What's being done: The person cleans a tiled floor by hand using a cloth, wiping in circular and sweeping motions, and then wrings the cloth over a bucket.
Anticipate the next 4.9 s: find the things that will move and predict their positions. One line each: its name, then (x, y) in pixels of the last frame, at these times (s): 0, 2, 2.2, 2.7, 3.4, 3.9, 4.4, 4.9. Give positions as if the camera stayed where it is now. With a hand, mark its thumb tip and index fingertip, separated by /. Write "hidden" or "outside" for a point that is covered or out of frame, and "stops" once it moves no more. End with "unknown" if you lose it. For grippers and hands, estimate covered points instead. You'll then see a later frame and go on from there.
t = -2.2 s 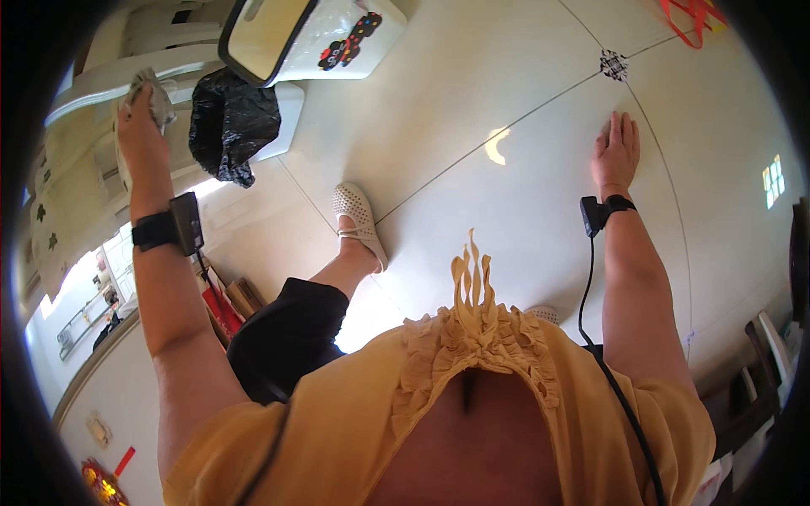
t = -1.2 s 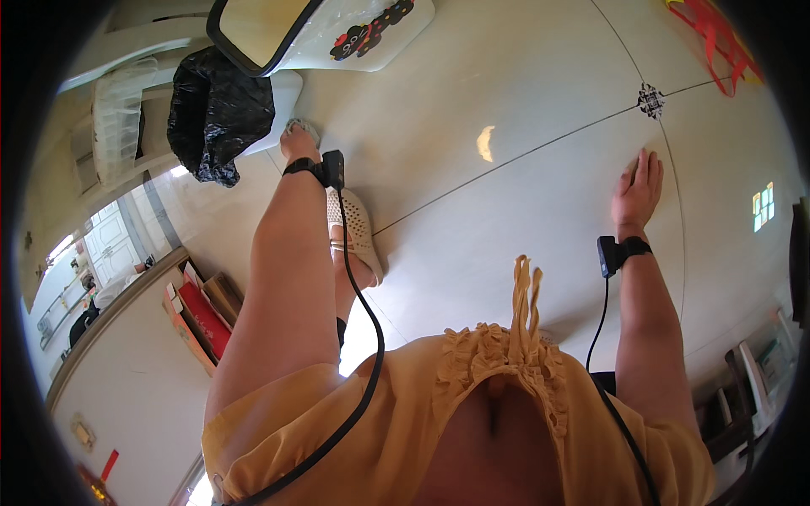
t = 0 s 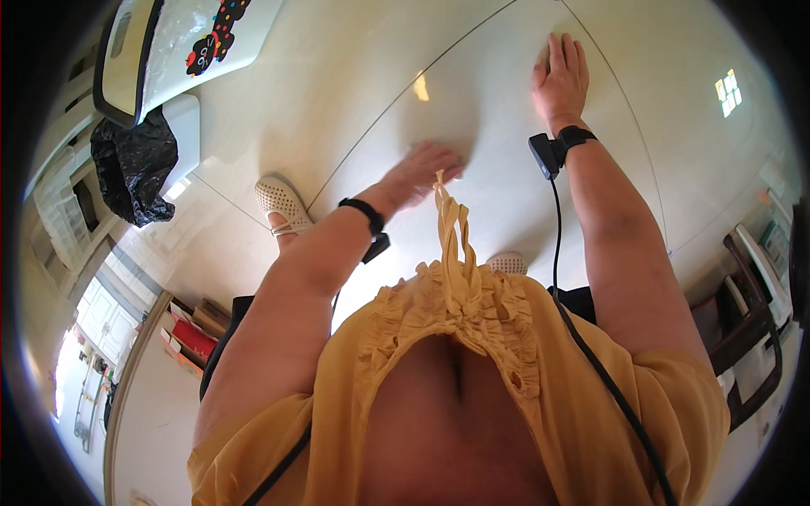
grey cleaning cloth: (445, 162) (396, 29) (327, 27) (312, 121) (68, 171) (76, 204) (79, 210) (85, 210)
left hand: (445, 179)/(461, 169) (395, 52)/(406, 36) (334, 38)/(340, 27) (315, 128)/(313, 117) (72, 175)/(79, 134) (71, 211)/(68, 195) (73, 224)/(68, 199) (75, 226)/(65, 214)
right hand: (539, 60)/(552, 35) (549, 61)/(560, 37) (549, 62)/(562, 38) (547, 63)/(560, 38) (550, 58)/(560, 38) (158, 113)/(124, 113) (80, 214)/(88, 206) (72, 209)/(68, 189)

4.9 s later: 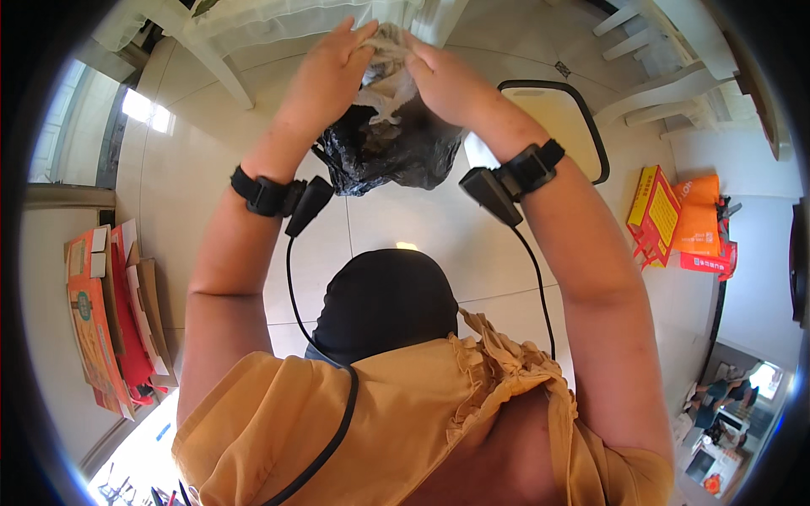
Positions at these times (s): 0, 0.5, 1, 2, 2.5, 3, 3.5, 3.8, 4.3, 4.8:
grey cleaning cloth: (386, 73) (379, 62) (393, 42) (621, 200) (581, 141) (609, 99) (601, 104) (622, 149) (599, 180) (603, 119)
white bin with black rim: (551, 126) (551, 126) (551, 126) (551, 126) (551, 126) (532, 136) (594, 217) (638, 285) (643, 325) (663, 318)
left hand: (365, 50)/(372, 26) outside/(366, 2) outside (647, 199)/(664, 144) (617, 121)/(614, 115) (629, 69)/(623, 65) (615, 89)/(606, 82) (636, 138)/(628, 131) (610, 172)/(602, 166) (619, 107)/(607, 101)
right hand: (410, 57)/(406, 37) (423, 12)/(424, 16) outside (634, 189)/(632, 173) (596, 197)/(588, 185) (557, 172)/(551, 165) (619, 253)/(620, 249) (657, 316)/(655, 313) (664, 356)/(661, 359) (603, 245)/(613, 229)

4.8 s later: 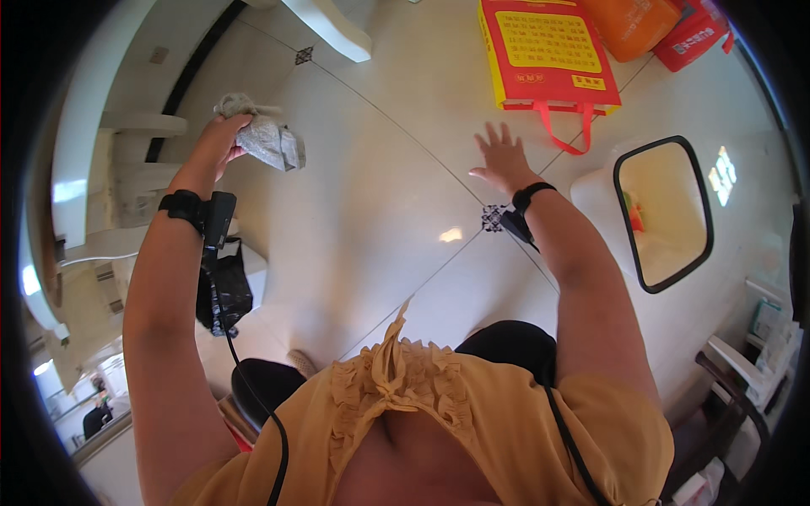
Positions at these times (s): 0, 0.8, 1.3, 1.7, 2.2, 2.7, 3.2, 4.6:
grey cleaning cloth: (262, 134) (255, 192) (310, 228) (308, 239) (298, 267) (323, 122) (306, 160) (349, 106)
left hand: (248, 115)/(250, 116) (246, 183)/(246, 188) (323, 246)/(307, 211) (322, 246)/(308, 221) (305, 259)/(276, 254) (329, 116)/(317, 98) (316, 149)/(292, 137) (359, 126)/(364, 104)
right hand: (479, 172)/(478, 139) (487, 185)/(488, 143) (495, 187)/(498, 143) (507, 189)/(500, 144) (508, 193)/(499, 146) (482, 163)/(486, 135) (453, 130)/(464, 108) (523, 101)/(511, 104)

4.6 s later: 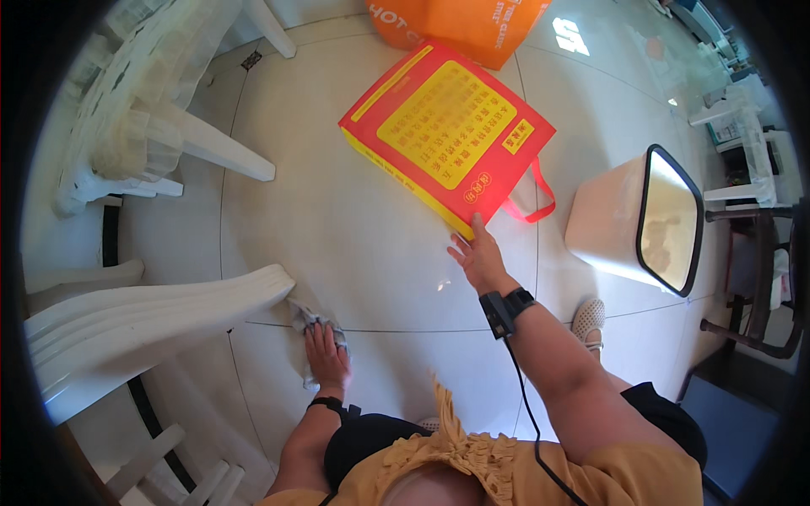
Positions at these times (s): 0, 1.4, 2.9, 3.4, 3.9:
grey cleaning cloth: (318, 339) (320, 338) (467, 208) (458, 228) (430, 121)
red and yellow gift bag: (448, 133) (575, 18) hidden (555, 45) (555, 45)
left hand: (343, 348)/(328, 326) (344, 348)/(329, 326) (481, 228)/(478, 200) (351, 239)/(328, 218) (358, 244)/(333, 222)
right hand: (477, 216)/(461, 220) (598, 7)/(602, 4) (484, 295)/(476, 285) (442, 236)/(473, 193) (418, 116)/(434, 91)

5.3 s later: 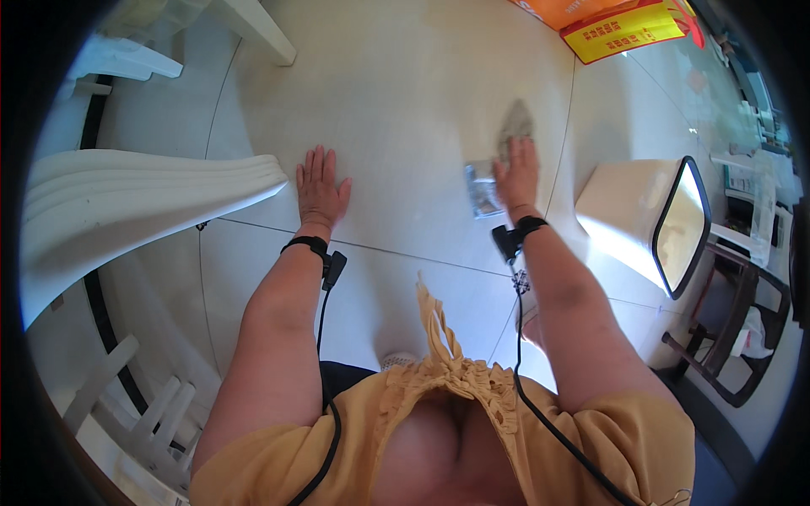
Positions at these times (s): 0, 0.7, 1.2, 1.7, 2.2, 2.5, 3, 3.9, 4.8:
grey cleaning cloth: (500, 164) (351, 95) (337, 127) (341, 101) (340, 235) (287, 250) (220, 199) (195, 220) (241, 132)
left hand: (344, 181)/(329, 150) (342, 190)/(326, 158) (336, 160)/(306, 134) (334, 78)/(311, 59) (338, 232)/(322, 200) (260, 230)/(239, 219) (246, 209)/(231, 198) (200, 222)/(182, 230) (243, 132)/(237, 112)
right hand: (493, 160)/(511, 138) (327, 109)/(326, 83) (385, 98)/(388, 68) (384, 101)/(387, 72) (387, 99)/(389, 72) (367, 94)/(368, 65) (330, 92)/(334, 62) stops

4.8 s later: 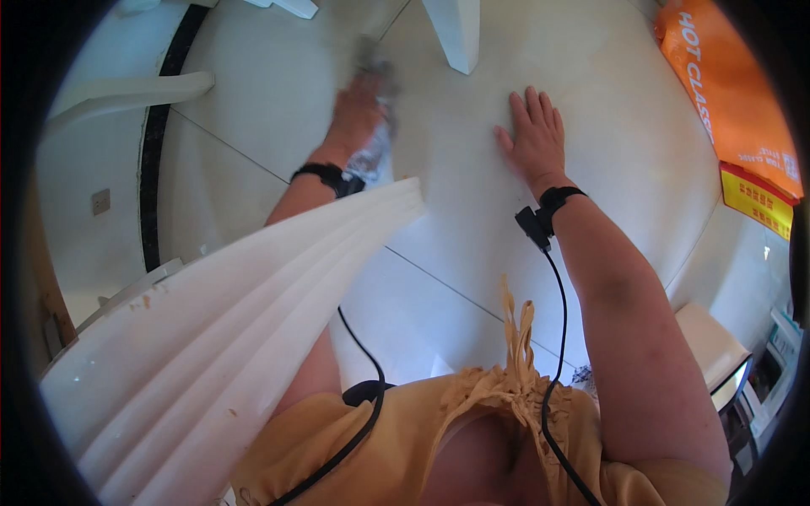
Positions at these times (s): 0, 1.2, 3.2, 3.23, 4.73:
grey cleaning cloth: (376, 114) (375, 133) (411, 89) (414, 87) (478, 258)
left hand: (378, 114)/(376, 87) (361, 165)/(373, 136) (456, 253)/(432, 222) (456, 254)/(432, 223) (444, 251)/(428, 223)

